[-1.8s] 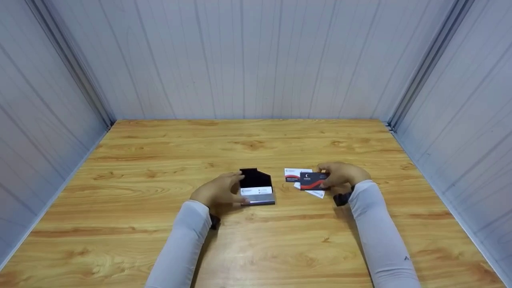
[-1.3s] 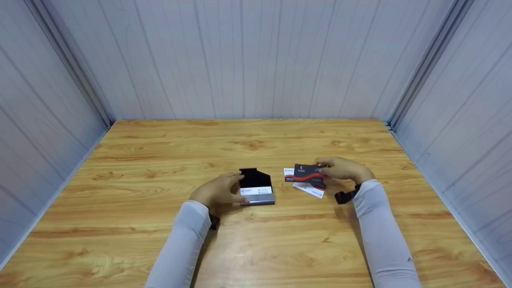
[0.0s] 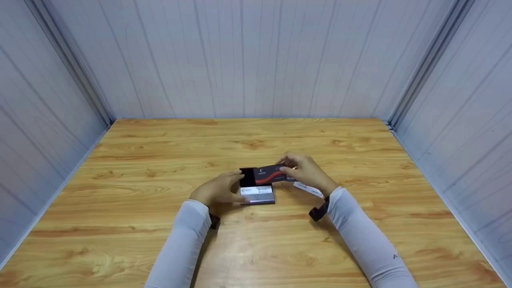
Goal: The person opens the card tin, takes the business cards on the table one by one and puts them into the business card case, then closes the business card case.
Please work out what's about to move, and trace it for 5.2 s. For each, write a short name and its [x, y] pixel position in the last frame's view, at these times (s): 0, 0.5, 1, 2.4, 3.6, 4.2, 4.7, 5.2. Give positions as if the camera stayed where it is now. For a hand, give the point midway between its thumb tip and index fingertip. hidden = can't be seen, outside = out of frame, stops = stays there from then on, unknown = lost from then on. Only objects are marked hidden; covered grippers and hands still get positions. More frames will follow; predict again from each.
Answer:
dark business card with red stripe: [270, 174] [258, 177] [257, 182] [256, 192] stops
right hand: [276, 166] [266, 170] [264, 174] [262, 186] [286, 167] [299, 172] [302, 173] [306, 172]

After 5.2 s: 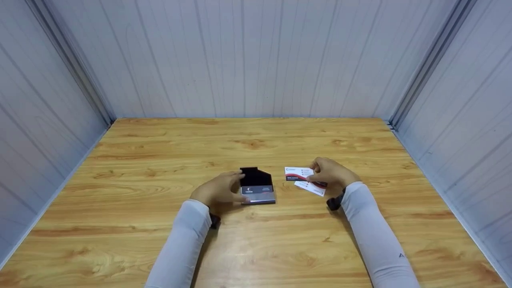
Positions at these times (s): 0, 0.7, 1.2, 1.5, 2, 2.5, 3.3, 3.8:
white business card with red stripe: [299, 174] [300, 174] [300, 175] [300, 175] [298, 170] [292, 163] [266, 171] [258, 179]
right hand: [306, 172] [308, 174] [308, 173] [310, 171] [305, 164] [299, 161] [272, 165] [263, 173]

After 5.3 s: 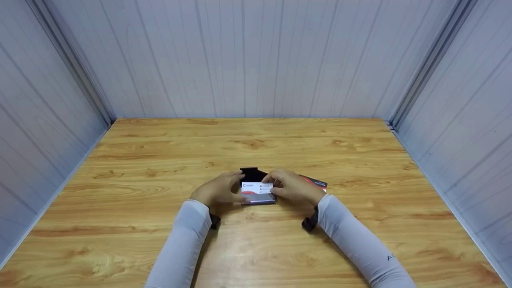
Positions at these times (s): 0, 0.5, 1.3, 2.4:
right hand: [263, 185] [263, 186] [266, 183] [307, 176]

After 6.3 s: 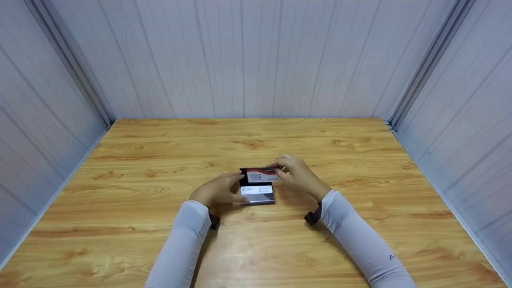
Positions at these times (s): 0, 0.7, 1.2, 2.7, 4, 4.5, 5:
white business card with red stripe: [263, 175] [258, 182] [257, 185] [256, 193] stops
left hand: [245, 186] [243, 186] [244, 185] [245, 186] [244, 183] [243, 176] [241, 166]
right hand: [269, 167] [264, 174] [263, 176] [262, 187] [269, 190] stops

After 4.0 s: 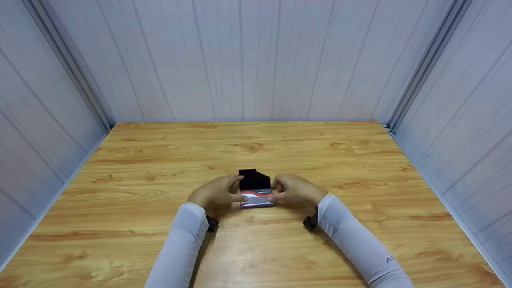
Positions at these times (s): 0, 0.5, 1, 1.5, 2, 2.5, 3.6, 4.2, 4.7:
left hand: [244, 186] [242, 179] [240, 169] [246, 177] [247, 188] [247, 196] [249, 203] [246, 198] [247, 198]

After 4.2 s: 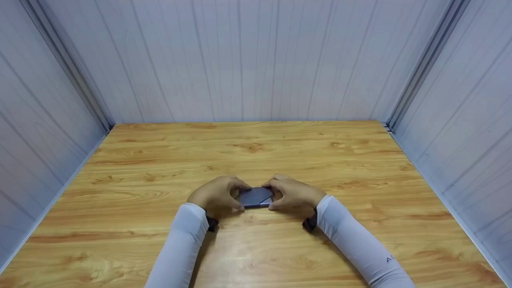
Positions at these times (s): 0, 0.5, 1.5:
black and silver business card case: [256, 198] [258, 198] [272, 198]
left hand: [245, 198] [247, 198] [259, 197]
right hand: [261, 196] [265, 197] [279, 199]

